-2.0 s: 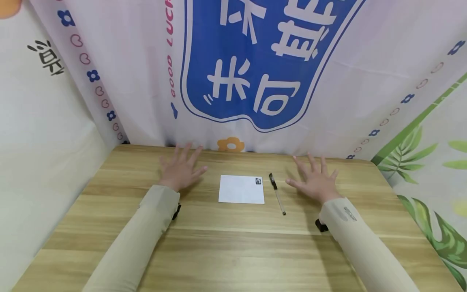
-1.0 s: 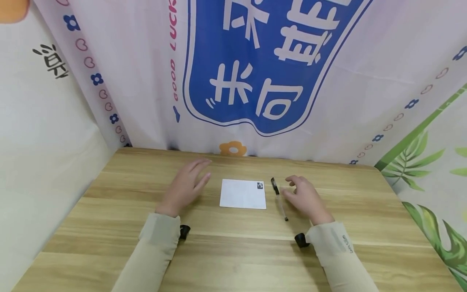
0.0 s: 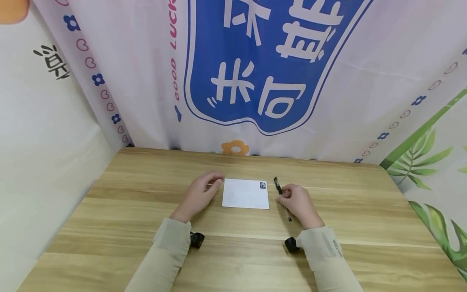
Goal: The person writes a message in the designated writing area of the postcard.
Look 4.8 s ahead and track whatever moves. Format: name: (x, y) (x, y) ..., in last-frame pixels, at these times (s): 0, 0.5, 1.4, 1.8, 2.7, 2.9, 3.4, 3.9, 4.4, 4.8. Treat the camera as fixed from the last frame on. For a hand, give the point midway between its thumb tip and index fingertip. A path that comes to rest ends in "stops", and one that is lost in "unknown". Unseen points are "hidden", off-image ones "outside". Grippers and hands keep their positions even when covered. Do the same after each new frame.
clear pen with black grip: (283, 200) (283, 199) (274, 200) (268, 201) (260, 203) (257, 203) (256, 194) (261, 190) (266, 192) (269, 189)
pen cap with black clip: (277, 182) (275, 182) (259, 185) (250, 186) (242, 194) (239, 192) (236, 185) (239, 185) (243, 187) (246, 189)
left hand: (218, 179) (222, 185) (229, 189) (231, 188) (232, 189) (230, 187) (225, 181) (227, 181) (232, 183) (236, 187)
right hand: (273, 194) (275, 195) (264, 196) (258, 198) (252, 199) (254, 196) (254, 197) (252, 192) (250, 191) (251, 188)

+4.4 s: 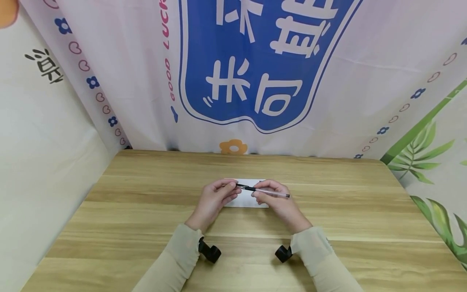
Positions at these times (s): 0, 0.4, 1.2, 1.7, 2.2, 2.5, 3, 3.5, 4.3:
pen cap with black clip: (241, 187) (244, 188) (245, 189) (245, 191) (244, 192) (243, 193) (242, 194) (241, 197) (244, 192)
left hand: (229, 183) (234, 186) (236, 189) (235, 190) (235, 191) (235, 192) (233, 195) (233, 198) (236, 191)

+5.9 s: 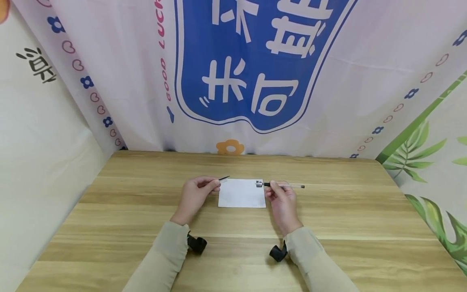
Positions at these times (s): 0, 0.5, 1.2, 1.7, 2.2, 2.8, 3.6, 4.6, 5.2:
clear pen with black grip: (282, 186) (281, 186) (282, 186) (281, 187) (281, 186) (281, 186) (281, 187) (280, 186) (268, 183)
pen cap with black clip: (223, 179) (203, 174) (190, 175) (191, 178) stops
left hand: (213, 181) (194, 177) (184, 177) (183, 179) (184, 181) (183, 181) (216, 184) unknown
right hand: (265, 183) (264, 184) (265, 184) (264, 184) (264, 184) (264, 184) (265, 184) (262, 184) (251, 181)

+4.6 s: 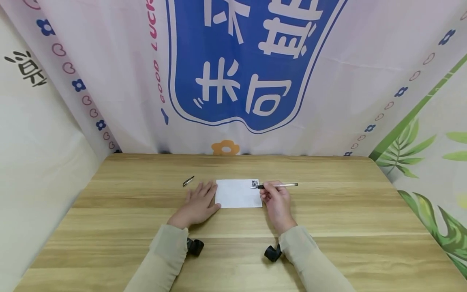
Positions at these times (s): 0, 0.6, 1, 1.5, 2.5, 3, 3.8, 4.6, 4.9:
clear pen with black grip: (275, 186) (263, 182) (256, 177) (249, 173) (243, 175) (241, 176) (240, 176) stops
right hand: (258, 184) (246, 182) (238, 177) (232, 174) (229, 176) (227, 176) (225, 176) (223, 178) (222, 178)

